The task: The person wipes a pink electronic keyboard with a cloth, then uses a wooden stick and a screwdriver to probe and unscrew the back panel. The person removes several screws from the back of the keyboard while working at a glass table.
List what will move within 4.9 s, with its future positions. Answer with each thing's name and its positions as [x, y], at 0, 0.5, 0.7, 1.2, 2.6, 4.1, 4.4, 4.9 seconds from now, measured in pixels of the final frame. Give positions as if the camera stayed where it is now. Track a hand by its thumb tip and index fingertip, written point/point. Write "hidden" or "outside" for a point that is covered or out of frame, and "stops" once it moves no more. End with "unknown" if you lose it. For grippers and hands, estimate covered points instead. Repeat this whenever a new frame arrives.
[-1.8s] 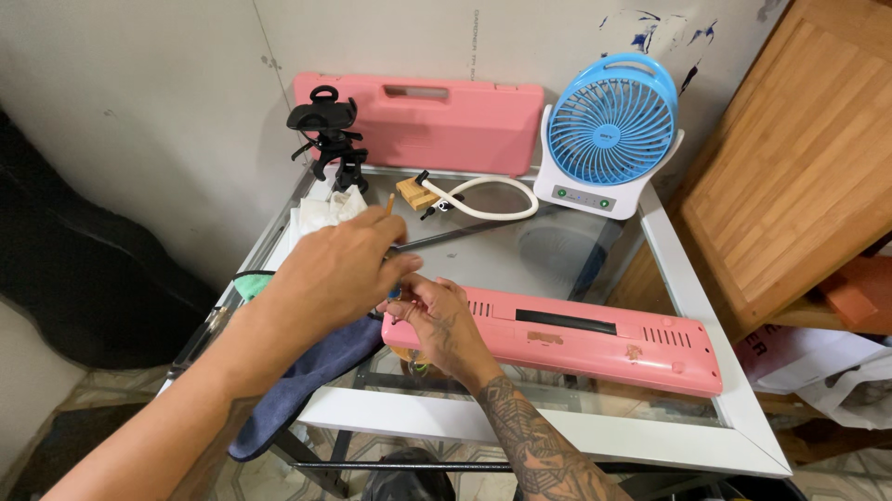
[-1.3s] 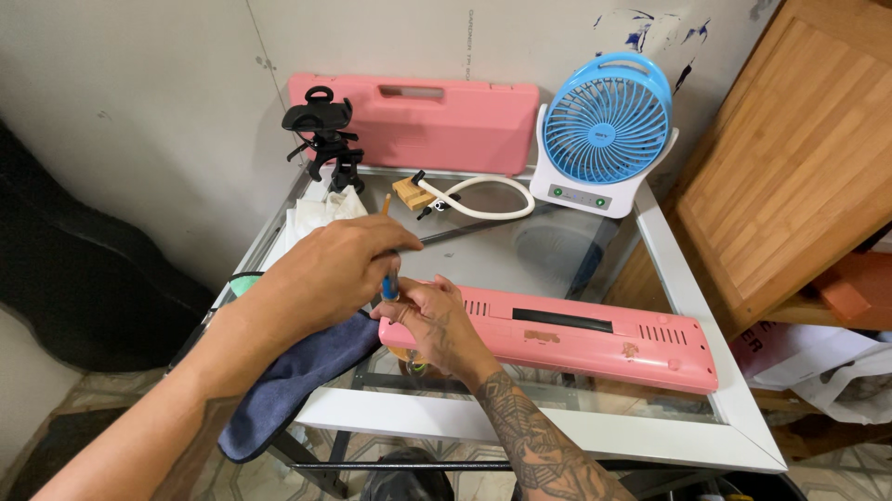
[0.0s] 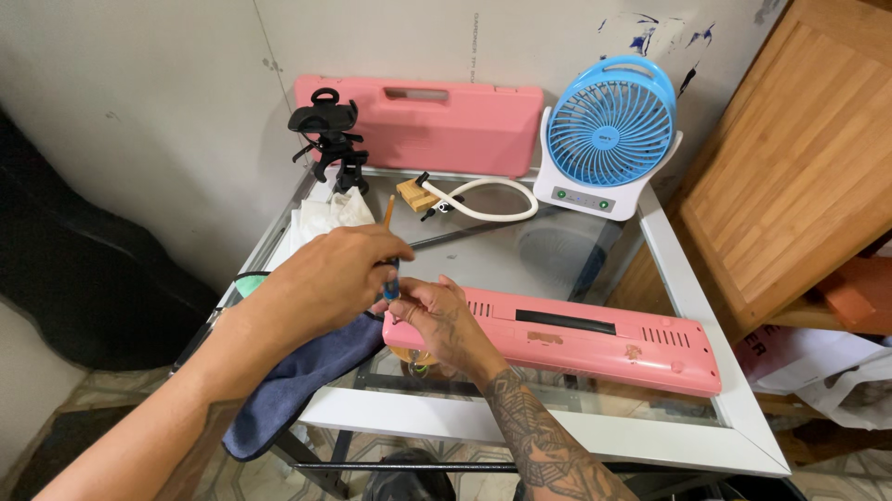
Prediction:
blue-handled screwdriver: [392, 285] [391, 286] [393, 285] [394, 283] [390, 288] [386, 293] [385, 291] [442, 274]
left hand: [402, 263]/[403, 253] [399, 263]/[396, 256] [410, 259]/[402, 248] [403, 260]/[404, 253] [390, 270]/[383, 260] [399, 285]/[380, 272] [399, 283]/[382, 264] [443, 277]/[447, 243]
right hand: [390, 307]/[387, 308] [393, 308]/[391, 299] [390, 308]/[388, 304] [393, 306]/[388, 301] [394, 305]/[388, 302] [386, 318]/[384, 303] [393, 314]/[390, 286] [457, 305]/[448, 277]

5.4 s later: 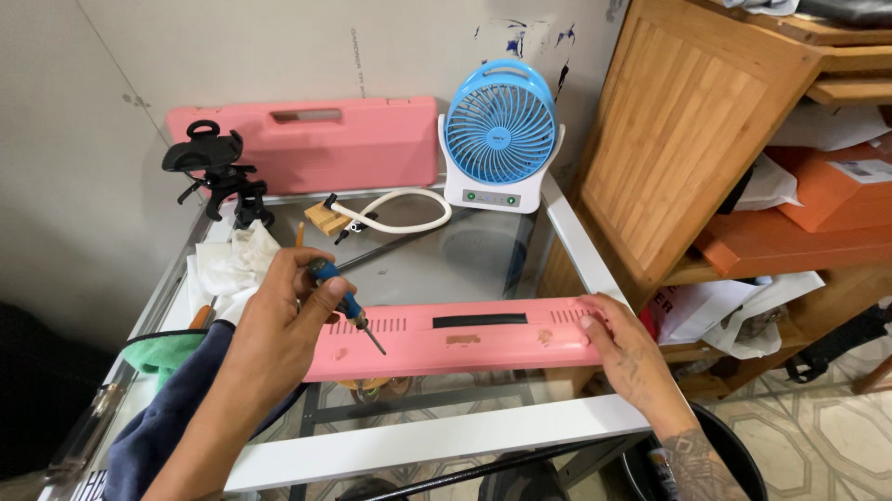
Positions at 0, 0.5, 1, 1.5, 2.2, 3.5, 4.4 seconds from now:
blue-handled screwdriver: [347, 303] [444, 281] [639, 265] [639, 269] [635, 265] [640, 267] [651, 267]
pink keyboard with black strap: [449, 335] [430, 350] [461, 350] [465, 345] stops
left hand: [340, 285]/[327, 267] [444, 261]/[431, 236] [653, 252]/[641, 229] [658, 261]/[636, 241] [659, 262]/[633, 241] [668, 252]/[640, 247] [681, 254]/[654, 240]
right hand: [585, 321]/[584, 301] [575, 351]/[579, 304] [619, 340]/[609, 304] [623, 335]/[611, 304] [620, 332]/[610, 297] [617, 297]/[614, 300] [625, 297]/[624, 298]

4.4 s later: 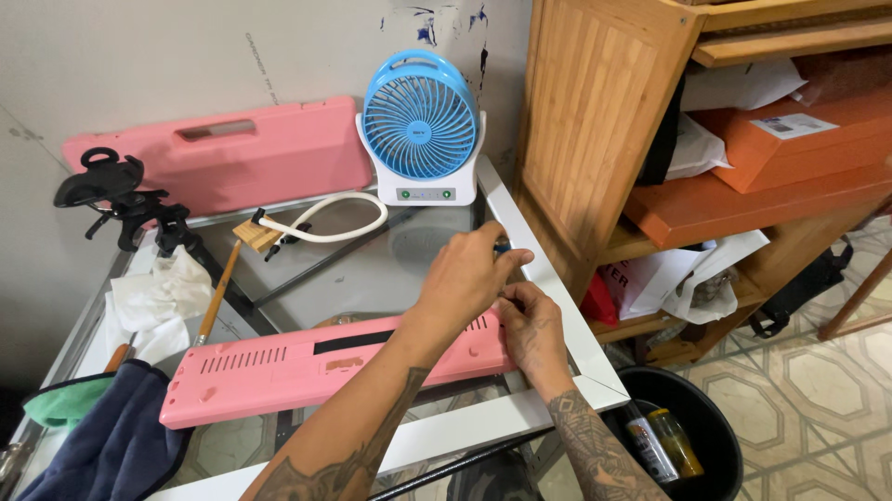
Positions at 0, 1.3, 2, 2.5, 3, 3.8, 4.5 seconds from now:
left hand: [524, 253]/[505, 240] [527, 261]/[503, 249] [524, 250]/[515, 231] [527, 257]/[517, 232] [517, 260]/[527, 245] [525, 251]/[502, 227] [501, 241]/[491, 243]
right hand: [497, 299]/[499, 299] [502, 305]/[503, 307] [495, 299]/[498, 304] [493, 304]/[498, 309] [495, 302]/[496, 310] [501, 292]/[495, 289] [500, 289]/[486, 277]

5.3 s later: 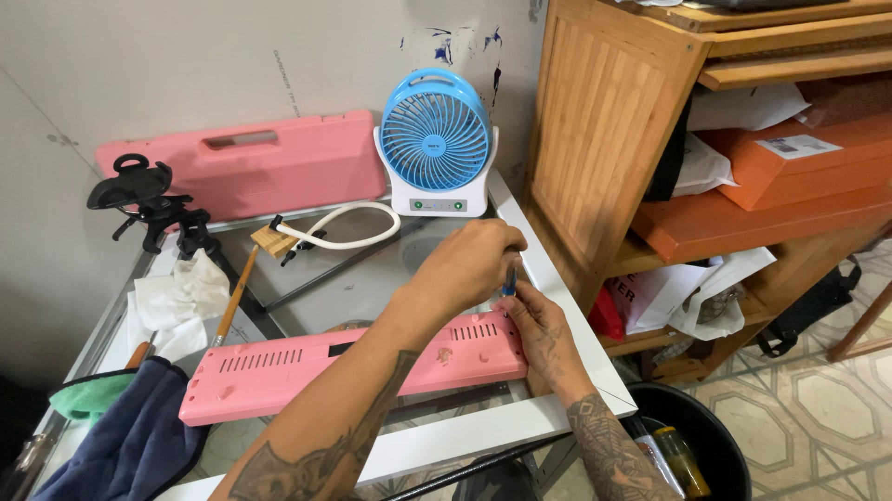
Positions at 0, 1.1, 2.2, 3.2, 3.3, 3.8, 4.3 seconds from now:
blue-handled screwdriver: [509, 280] [510, 277] [507, 280] [506, 276] [508, 273] [507, 259] [507, 258]
left hand: [519, 256]/[517, 251] [528, 258]/[512, 242] [518, 263]/[512, 247] [514, 265]/[512, 246] [517, 261]/[512, 243] [514, 241]/[521, 218] [517, 272]/[504, 250]
right hand: [505, 297]/[497, 298] [506, 296]/[498, 290] [511, 295]/[501, 283] [502, 309]/[507, 314] stops

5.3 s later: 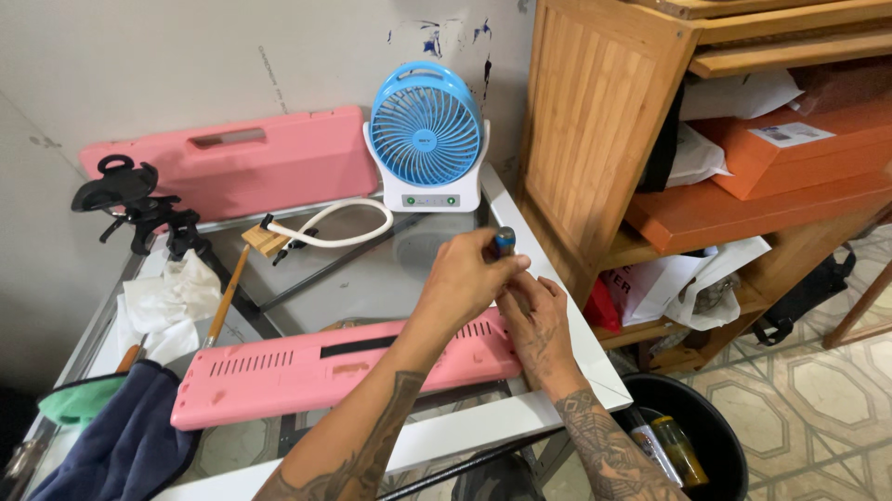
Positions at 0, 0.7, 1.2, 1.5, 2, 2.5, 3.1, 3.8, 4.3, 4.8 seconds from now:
left hand: [526, 257]/[502, 254] [526, 260]/[503, 252] [526, 258]/[501, 245] [533, 260]/[490, 250] [507, 256]/[508, 231] [514, 254]/[509, 221] [519, 252]/[505, 242] [521, 248]/[505, 224] [523, 254]/[482, 241] [499, 260]/[515, 227]
right hand: [500, 295]/[499, 280] [503, 295]/[503, 283] [499, 295]/[499, 287] [499, 296]/[501, 288] [498, 297]/[498, 285] [495, 296]/[491, 289] [502, 308]/[495, 298] stops

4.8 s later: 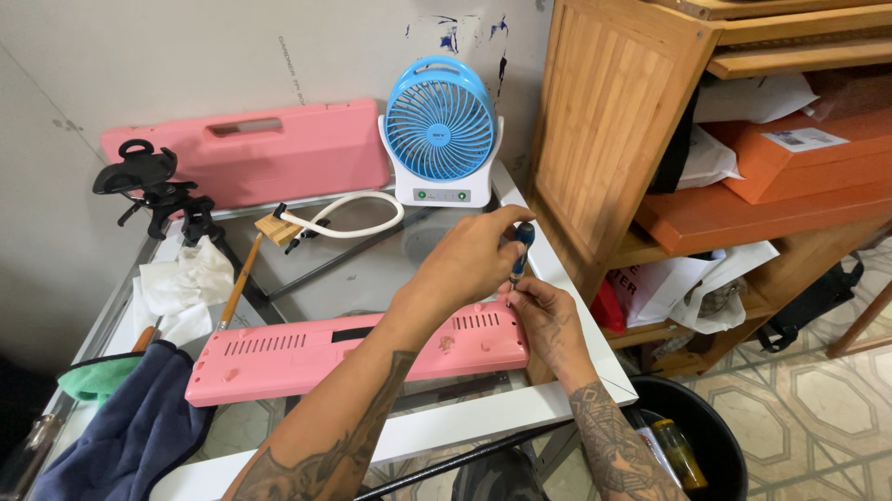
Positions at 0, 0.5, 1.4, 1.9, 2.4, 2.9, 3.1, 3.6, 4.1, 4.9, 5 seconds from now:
blue-handled screwdriver: [519, 260] [515, 263] [516, 287] [529, 309] [529, 312] [526, 314] [530, 311] [521, 316] [529, 317] stops
left hand: [514, 249]/[529, 218] [524, 243]/[533, 216] [524, 261]/[531, 237] [540, 286]/[547, 267] [545, 295]/[533, 274] [547, 301]/[527, 279] [548, 300]/[541, 278] [558, 305]/[515, 296] [549, 307]/[539, 286] stops
right hand: [510, 295]/[503, 294] [511, 293]/[501, 293] [522, 328]/[514, 315] [522, 342]/[517, 334] [524, 346]/[520, 336] [516, 354]/[516, 343] [517, 351]/[522, 347] [512, 349]/[513, 344] [518, 348]/[518, 344] stops

